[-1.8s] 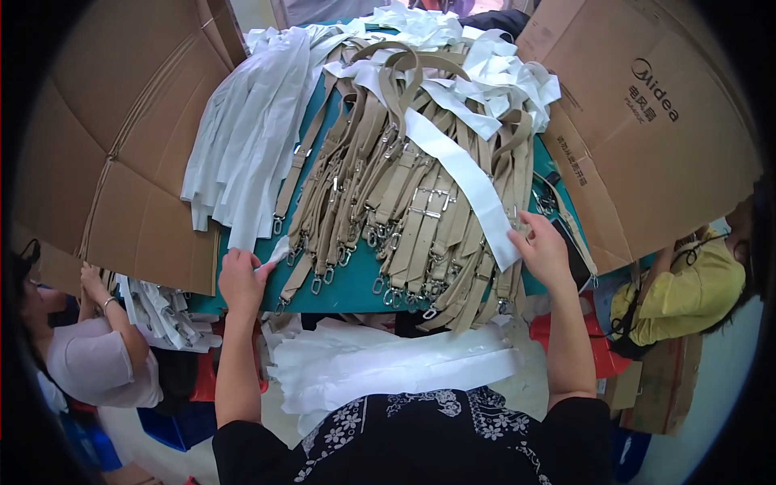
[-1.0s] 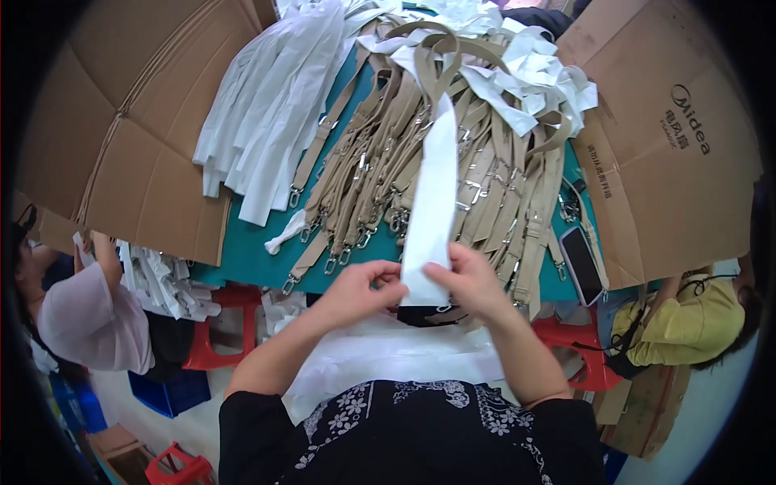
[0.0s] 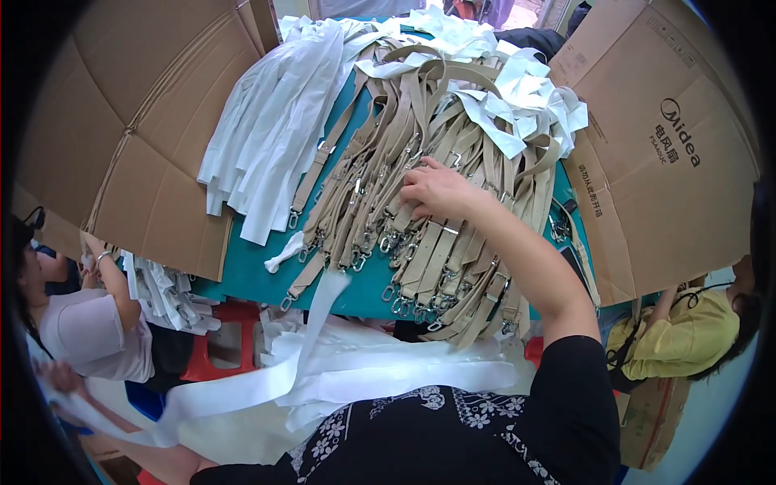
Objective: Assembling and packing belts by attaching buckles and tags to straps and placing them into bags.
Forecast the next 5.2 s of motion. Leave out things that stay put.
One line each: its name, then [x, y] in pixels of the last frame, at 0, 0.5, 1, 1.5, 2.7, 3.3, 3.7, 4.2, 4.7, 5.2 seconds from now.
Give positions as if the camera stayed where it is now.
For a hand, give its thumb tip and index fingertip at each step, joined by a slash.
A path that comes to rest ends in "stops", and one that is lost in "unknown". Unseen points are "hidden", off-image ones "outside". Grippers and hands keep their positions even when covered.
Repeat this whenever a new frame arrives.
long white sleeve bag: [228, 394] [299, 321] [307, 327] [323, 322] [342, 312] [328, 308] [337, 300] [343, 295] [351, 298] [352, 306]
beige strap with metal clasps: [436, 206] [438, 231] [430, 250] [421, 260] hidden [379, 259] [372, 254] [380, 263] [375, 277] [374, 280]
left hand: [77, 372]/[77, 365] [350, 283]/[347, 275] [351, 293]/[352, 282] [354, 298]/[355, 284] [368, 283]/[371, 272] [345, 270]/[350, 269] [343, 274]/[348, 267] [354, 288]/[354, 269] [368, 309]/[370, 292] [365, 316]/[368, 307]
right hand: [419, 216]/[409, 202] [429, 248]/[431, 233] [412, 277]/[408, 263] [413, 275]/[412, 265] [376, 281]/[355, 256] [371, 263]/[363, 243] [376, 257]/[386, 245] [371, 284]/[370, 263] [369, 289]/[363, 267] [381, 294]/[379, 284]

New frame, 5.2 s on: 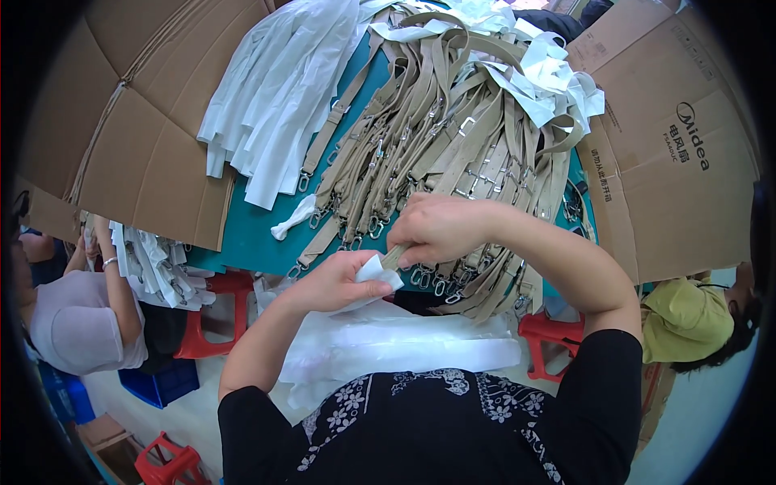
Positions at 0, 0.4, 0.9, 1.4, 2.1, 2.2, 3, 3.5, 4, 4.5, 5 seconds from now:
long white sleeve bag: [373, 279] [356, 272] [350, 272] [337, 287] [319, 290] [328, 289] [333, 295] [331, 294] [367, 300] [422, 379] [400, 373]
beige strap with metal clasps: [400, 251] [418, 225] [383, 244] [378, 245] [365, 250] [364, 251] [346, 265] [361, 266] [441, 266] hidden hidden
bundle of straps in white sleeves: [400, 346] [400, 346] [400, 346] [400, 346] [400, 346] [400, 346] [400, 346] [400, 346] [400, 346] [400, 346] [393, 363]
left hand: [388, 290]/[390, 280] [374, 282]/[371, 271] [379, 288]/[369, 264] [335, 270]/[339, 265] [301, 265]/[303, 271] [310, 264]/[314, 270] [317, 265]/[317, 276] [316, 268]/[317, 277] [331, 321]/[326, 300] [324, 412]/[321, 389] [348, 292]/[347, 280]
right hand: [409, 267]/[405, 256] [447, 217]/[443, 199] [407, 242]/[412, 227] [395, 255]/[394, 230] [391, 240]/[411, 221] [382, 245]/[400, 223] [343, 283]/[366, 262] [377, 259]/[399, 257] [419, 311]/[424, 290] [594, 359]/[592, 353] [429, 341]/[420, 328]

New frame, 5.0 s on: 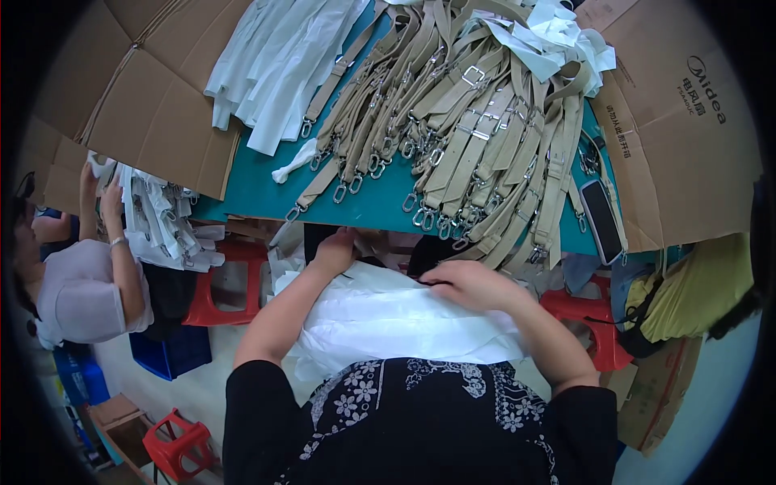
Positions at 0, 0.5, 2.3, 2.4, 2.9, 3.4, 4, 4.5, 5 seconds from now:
bundle of straps in white sleeves: [400, 323] [395, 319] [420, 324] [421, 323] [464, 352] [511, 345] [421, 149] [278, 9] [281, 31]
left hand: [356, 249]/[356, 237] [350, 253]/[345, 250] [375, 272]/[364, 281] [374, 273]/[358, 283] [354, 366]/[397, 315] [346, 352]/[402, 306] [319, 321]/[353, 277] [140, 201]/[218, 117] outside
right hand: [436, 293]/[427, 280] [386, 286]/[384, 283] [512, 341]/[505, 341] [516, 339]/[510, 339] [565, 326]/[572, 326] [608, 273]/[617, 279] [536, 41]/[570, 38] unknown

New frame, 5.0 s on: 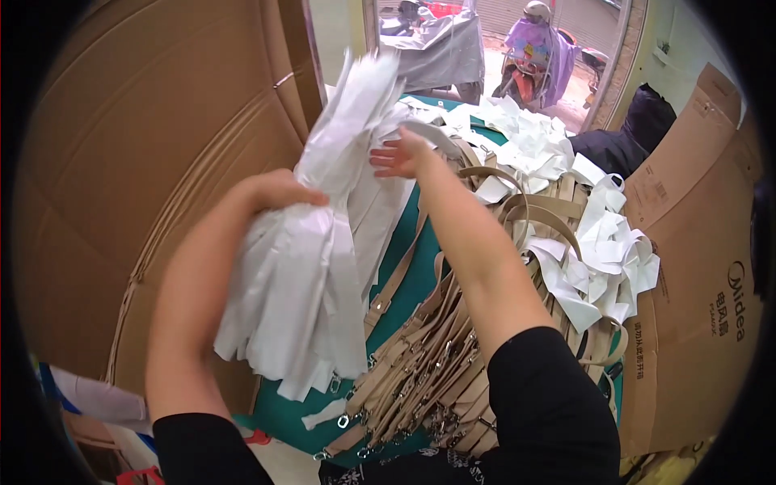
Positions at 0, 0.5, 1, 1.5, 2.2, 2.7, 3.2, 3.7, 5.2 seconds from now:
bundle of straps in white sleeves: [318, 224] [321, 248] [310, 234] [301, 227] stops
loose bunch of empty white sleeves: [600, 255] [600, 255] [600, 255] [600, 255] [614, 258] [630, 245] [680, 187] [636, 237] [398, 480]
left hand: [325, 197]/[312, 192] [320, 204]/[289, 192] [320, 269]/[283, 200] [455, 323]/[452, 276] [475, 330]/[454, 286] [478, 319]/[458, 283] [547, 348]/[545, 304] [614, 331]/[616, 290] [377, 482]/[381, 458]
right hand: [403, 124]/[386, 142] [357, 249]/[344, 270] [302, 278]/[311, 289] [547, 303]/[551, 290] [604, 247]/[629, 214] [641, 210]/[636, 199] [702, 145]/[697, 106] [689, 201]/[690, 170] outside

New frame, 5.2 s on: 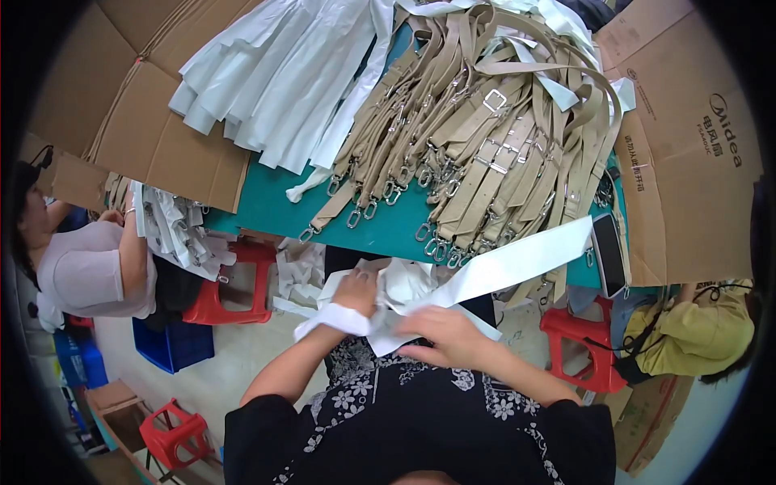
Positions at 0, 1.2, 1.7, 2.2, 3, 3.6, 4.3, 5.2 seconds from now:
loose bunch of empty white sleeves: [400, 297] [408, 293] [383, 307] [395, 294] [435, 273] stops
long white sleeve bag: hidden [401, 283] [261, 282] [80, 261] [393, 254] [412, 243] [417, 260] [409, 255]
beige strap with metal clasps: hidden hidden hidden hidden [468, 85] [474, 141] [454, 179] [449, 179]
left hand: [378, 312]/[379, 279] [380, 278]/[380, 244] unknown
right hand: [404, 351]/[398, 320] [411, 287]/[393, 288] [402, 322]/[396, 305] [396, 326]/[387, 313] [455, 93]/[475, 102] [481, 162]/[458, 158] [440, 255]/[441, 248] [438, 253]/[442, 242]

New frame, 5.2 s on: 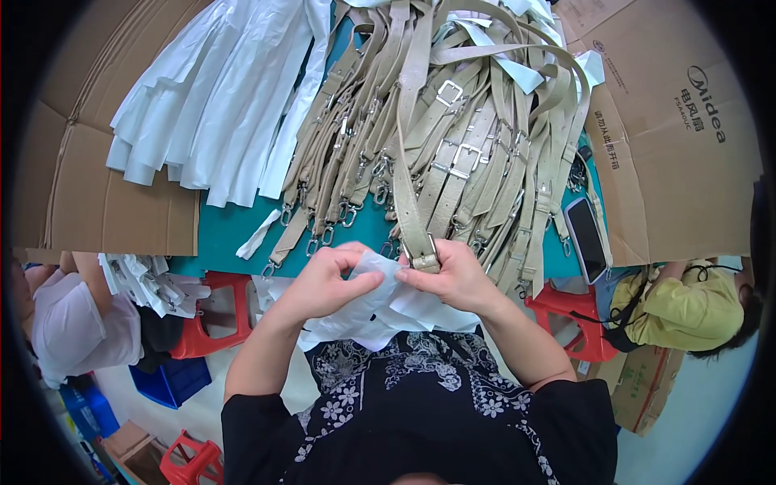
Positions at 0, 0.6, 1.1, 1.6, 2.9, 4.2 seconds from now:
long white sleeve bag: [373, 281] [385, 295] [385, 300] [384, 292] [385, 296] [383, 302]
beige strap with metal clasps: [406, 194] [533, 152] [517, 141] [477, 143] [505, 145] [501, 146]
left hand: [377, 283]/[380, 268] [390, 298]/[386, 287] [390, 298]/[386, 289] [388, 279]/[395, 276] [389, 289]/[397, 263] [381, 277]/[395, 264]
right hand: [403, 276]/[406, 262] [558, 159]/[533, 129] [532, 147]/[505, 124] [491, 155]/[454, 127] [527, 155]/[488, 114] [496, 159]/[466, 134]

